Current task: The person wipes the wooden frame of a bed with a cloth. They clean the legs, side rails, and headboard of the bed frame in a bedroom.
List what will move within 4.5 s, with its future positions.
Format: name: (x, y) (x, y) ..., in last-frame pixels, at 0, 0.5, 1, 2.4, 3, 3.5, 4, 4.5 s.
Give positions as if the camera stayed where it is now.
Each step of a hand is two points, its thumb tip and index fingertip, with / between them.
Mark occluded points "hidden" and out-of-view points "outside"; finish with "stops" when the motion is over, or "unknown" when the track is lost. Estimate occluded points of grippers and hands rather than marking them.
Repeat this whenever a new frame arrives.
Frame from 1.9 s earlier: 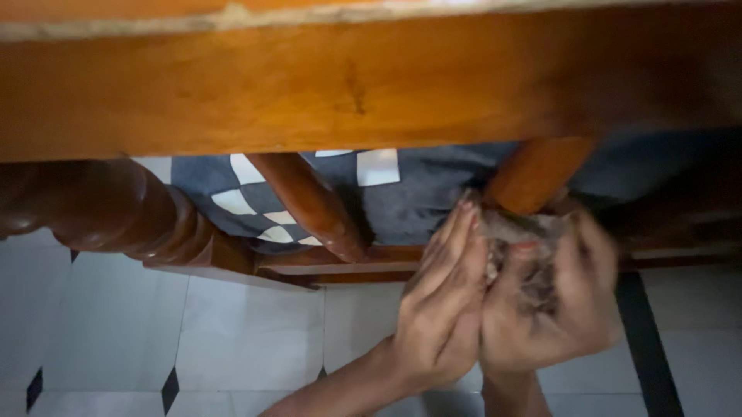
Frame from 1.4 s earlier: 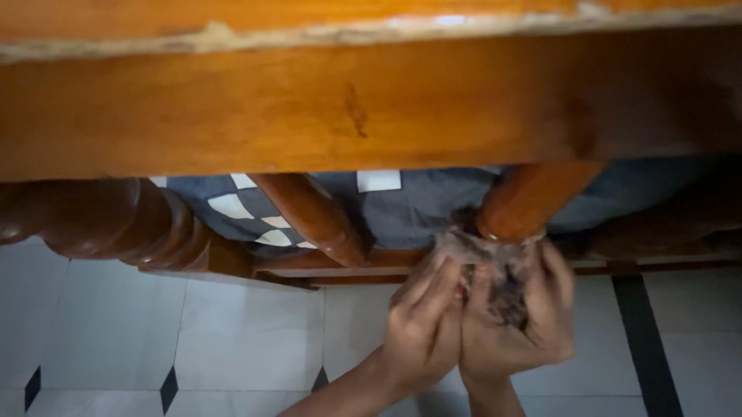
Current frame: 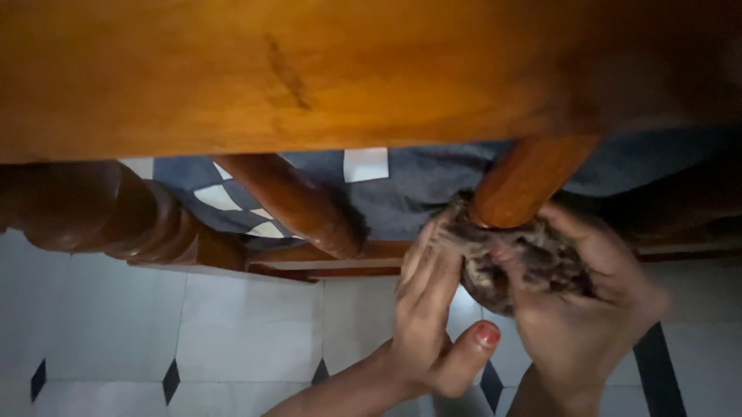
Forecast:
brown patterned cloth: (522, 257) (480, 274) (477, 271) outside outside outside (658, 281) (688, 261)
left hand: (484, 323)/(460, 229) (466, 324)/(447, 259) (464, 315)/(453, 249) outside outside/(717, 93) outside (596, 260)/(598, 228) (613, 255)/(603, 216)
right hand: (498, 236)/(536, 207) (474, 259)/(506, 238) (456, 255)/(512, 222) unknown

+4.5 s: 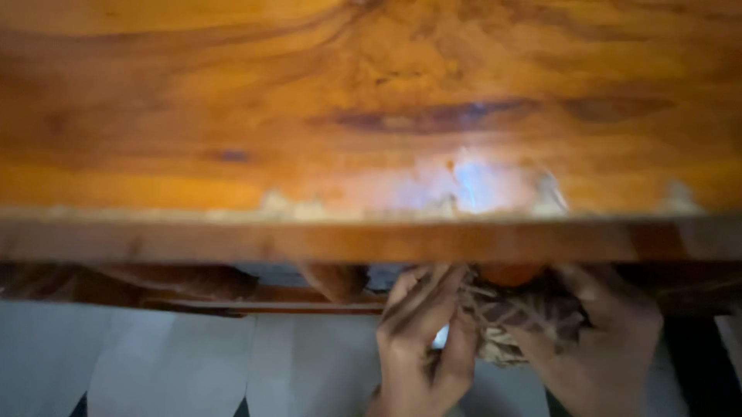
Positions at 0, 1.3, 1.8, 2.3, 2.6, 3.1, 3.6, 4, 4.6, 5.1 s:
brown patterned cloth: (522, 319) (484, 338) (489, 329) (480, 340) (486, 330) (474, 323) (491, 340) (475, 340) (473, 338) (475, 371)
left hand: (460, 310)/(456, 274) (447, 332)/(455, 285) (457, 325)/(480, 299) (454, 337)/(469, 304) (452, 332)/(456, 278) (447, 332)/(446, 272) (454, 330)/(469, 286) (458, 362)/(460, 300) (470, 383)/(437, 286) (488, 394)/(467, 335)
right hand: (497, 300)/(540, 255) (463, 316)/(508, 291) (499, 294)/(493, 284) (464, 313)/(492, 295) (463, 313)/(514, 273) (463, 312)/(500, 290) (475, 318)/(516, 294) (455, 319)/(474, 292) (458, 320)/(500, 276) (465, 351)/(481, 323)

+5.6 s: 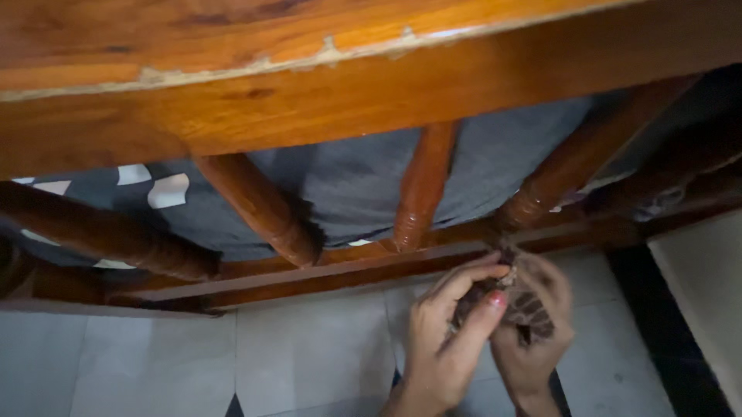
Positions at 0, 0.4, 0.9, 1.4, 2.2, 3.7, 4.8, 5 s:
brown patterned cloth: (512, 301) (425, 250) (423, 272) (554, 296) (552, 175) (550, 226) (538, 223) (526, 227)
left hand: (494, 302)/(500, 274) (418, 261)/(415, 256) (436, 266)/(431, 261) (518, 296)/(528, 267) (540, 263)/(502, 199) (561, 269)/(527, 200) (547, 257)/(513, 198) (537, 273)/(509, 215)
right hand: (493, 293)/(513, 260) (424, 274)/(429, 254) (429, 281)/(438, 254) (549, 304)/(551, 251) (565, 92)/(574, 59) (519, 227)/(538, 194) (521, 233)/(551, 217) (509, 247)/(531, 226)

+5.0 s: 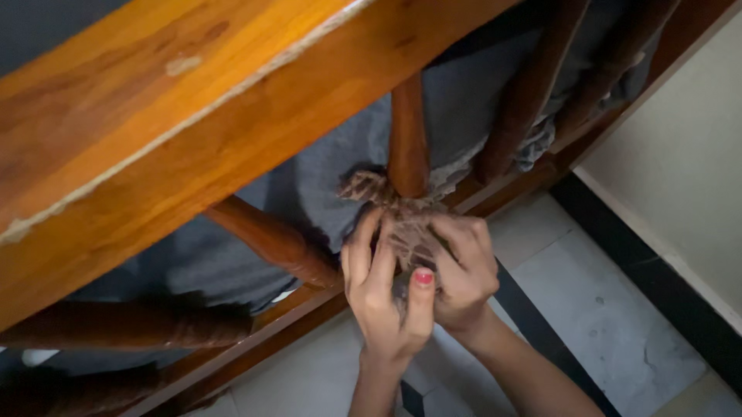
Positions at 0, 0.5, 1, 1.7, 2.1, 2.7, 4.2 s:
brown patterned cloth: (408, 228) (419, 221) (419, 250) (411, 242) (413, 248) (413, 242) (509, 256)
left hand: (426, 270)/(397, 219) (446, 262)/(391, 201) (439, 275)/(401, 232) (431, 275)/(394, 224) (435, 285)/(404, 236) (432, 256)/(392, 225) (493, 298)/(498, 280)
right hand: (400, 252)/(412, 226) (417, 236)/(434, 187) (409, 251)/(427, 221) (412, 239)/(435, 202) (408, 264)/(422, 239) (415, 243)/(426, 206) (500, 269)/(503, 219)

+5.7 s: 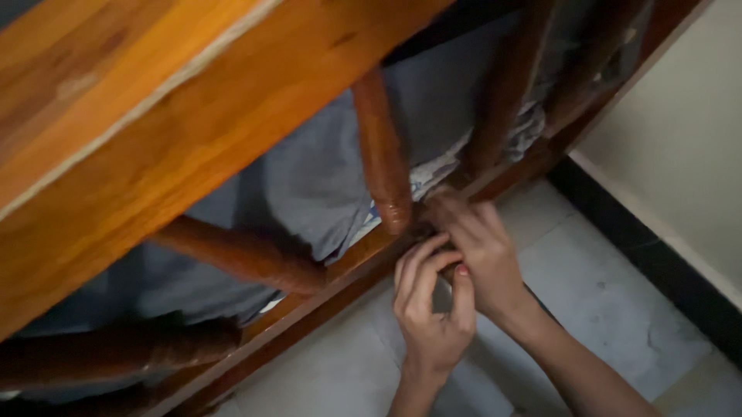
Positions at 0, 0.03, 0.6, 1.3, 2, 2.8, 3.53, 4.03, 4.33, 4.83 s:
brown patterned cloth: (438, 220) (433, 219) outside (499, 72) (490, 87) (505, 195) (529, 167) (573, 158) outside (566, 67)
left hand: (459, 268)/(455, 252) (461, 267)/(457, 251) (525, 206)/(498, 131) (489, 168)/(457, 107) (518, 198)/(471, 131) (523, 205)/(505, 179) (515, 217)/(513, 164) (552, 212)/(542, 159) (589, 186)/(592, 107) (601, 161)/(555, 88)
right hand: (443, 247)/(434, 205) (444, 251)/(435, 209) outside (474, 70)/outside (478, 86)/(540, 27) (508, 207)/(531, 175) (526, 167)/(539, 134) (590, 155)/(587, 124) outside (564, 60)/outside

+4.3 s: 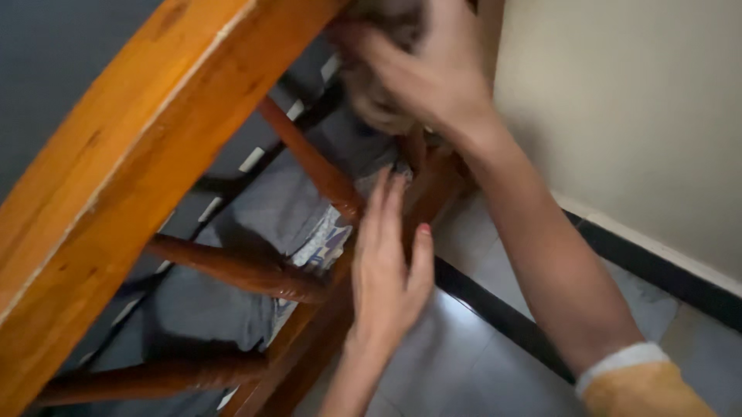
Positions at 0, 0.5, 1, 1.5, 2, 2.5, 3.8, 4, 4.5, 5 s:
brown patterned cloth: (380, 70) (395, 135) (442, 139) (443, 134) (443, 148) (424, 208) (339, 309) (310, 359) outside outside
left hand: (422, 229)/(395, 174) (408, 214)/(371, 165) (434, 229)/(411, 191) (425, 237)/(407, 197) (418, 255)/(413, 210) (406, 263)/(400, 237) outside outside outside outside
right hand: (375, 25)/(392, 8) (396, 127)/(420, 77) (454, 170)/(442, 143) (447, 167)/(436, 145) (450, 179)/(441, 141) (418, 222)/(423, 193) (326, 352)/(324, 315) (310, 393)/(290, 375) outside outside

